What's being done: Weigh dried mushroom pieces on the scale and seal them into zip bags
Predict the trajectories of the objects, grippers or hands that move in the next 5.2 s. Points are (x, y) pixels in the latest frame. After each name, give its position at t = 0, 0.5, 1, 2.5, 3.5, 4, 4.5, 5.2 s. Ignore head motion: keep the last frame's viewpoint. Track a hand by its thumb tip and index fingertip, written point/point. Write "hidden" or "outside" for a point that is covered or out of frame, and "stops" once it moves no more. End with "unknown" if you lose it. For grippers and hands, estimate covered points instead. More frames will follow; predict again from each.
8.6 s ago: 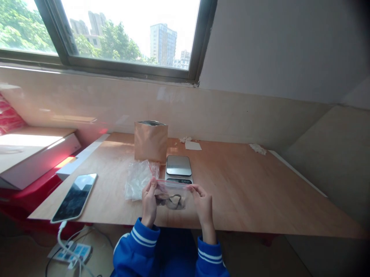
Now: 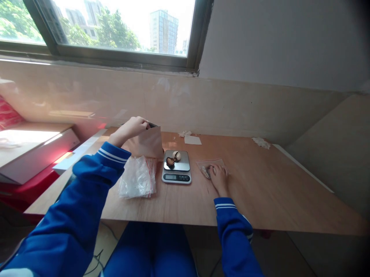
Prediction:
dark flat-capped mushroom piece: hidden hidden hidden hidden hidden hidden (146, 117) (181, 161)

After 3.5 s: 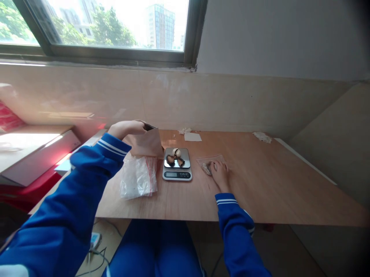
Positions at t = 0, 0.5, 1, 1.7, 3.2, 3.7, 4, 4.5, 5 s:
dark flat-capped mushroom piece: hidden hidden (144, 116) (181, 159) (180, 163) (180, 163) (179, 163) (183, 164) (199, 163)
golden-brown mushroom piece: hidden hidden hidden hidden hidden hidden hidden (150, 115) (178, 155)
right hand: (212, 164)/(209, 164) (213, 164)/(209, 164) (213, 164)/(209, 164) (213, 164)/(210, 164) (213, 164)/(209, 164) (189, 164)/(187, 160) (178, 163)/(177, 160) (185, 165)/(181, 162) (201, 164)/(202, 162)

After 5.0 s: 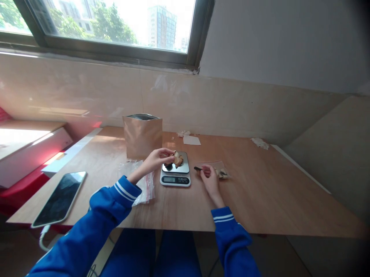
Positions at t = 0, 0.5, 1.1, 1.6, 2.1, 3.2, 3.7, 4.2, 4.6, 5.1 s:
brown kraft pouch: (143, 137) (143, 137) (143, 137) (143, 137) (143, 137) (140, 148) (141, 150) (141, 143) (142, 138) (142, 138)
dark flat-capped mushroom piece: (198, 168) (198, 168) (198, 168) (199, 174) (202, 179) (209, 184) stops
golden-brown mushroom piece: (177, 160) (183, 167) (182, 165) (182, 165) (182, 165) (184, 166) (199, 174) stops
cream-stemmed mushroom piece: hidden hidden hidden hidden hidden hidden hidden hidden (145, 116) (184, 173)
left hand: (176, 158)/(176, 154) (182, 169)/(182, 166) (174, 163)/(174, 161) (147, 180)/(144, 180) (144, 178)/(142, 178) (143, 131)/(139, 142) (139, 144)/(142, 147) unknown
right hand: (200, 169)/(201, 167) (202, 168)/(199, 168) (201, 169)/(198, 169) (198, 172)/(198, 173) (199, 174)/(197, 176) (182, 167)/(183, 165) (198, 174)/(198, 170) (199, 176)/(198, 170) (199, 176)/(198, 170) (192, 175)/(188, 169)

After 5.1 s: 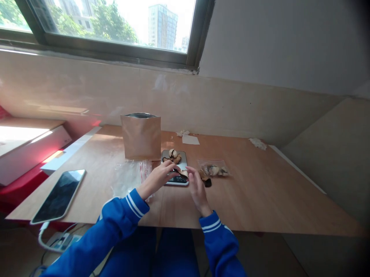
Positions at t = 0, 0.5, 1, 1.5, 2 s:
cream-stemmed mushroom piece: (183, 172) (182, 164) stops
left hand: (179, 174)/(180, 171) (160, 171)/(163, 167) (142, 180)/(143, 181) (140, 181)/(138, 177) (141, 181)/(140, 177)
right hand: (190, 174)/(186, 168) (184, 167)/(184, 161) (198, 179)/(197, 170) (199, 180)/(197, 172) (198, 180)/(198, 174)

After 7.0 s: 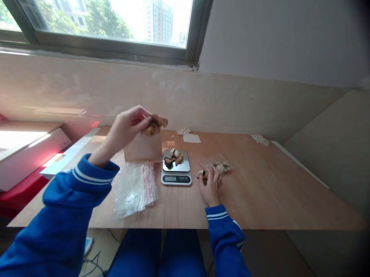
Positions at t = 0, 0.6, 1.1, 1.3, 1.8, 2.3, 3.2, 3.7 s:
stubby tan mushroom piece: (160, 121) (184, 169) (184, 165) stops
broad orange-brown mushroom piece: (150, 129) (180, 182) (171, 185) (178, 187) (200, 174) (201, 172) stops
empty clear zip bag with red seal: hidden hidden hidden hidden hidden hidden (141, 172) (150, 177)
left hand: (152, 121)/(151, 121) (180, 174)/(179, 172) (170, 176)/(170, 176) (177, 184)/(174, 180) (148, 185)/(144, 180) (144, 184)/(140, 178) (145, 176)/(145, 173) (140, 167)/(136, 170)
right hand: (202, 175)/(204, 167) (188, 171)/(186, 171) (188, 170)/(187, 167) (178, 186)/(179, 179) (199, 173)/(198, 168) (201, 172)/(201, 166) (157, 177)/(155, 175) (172, 172)/(168, 173)

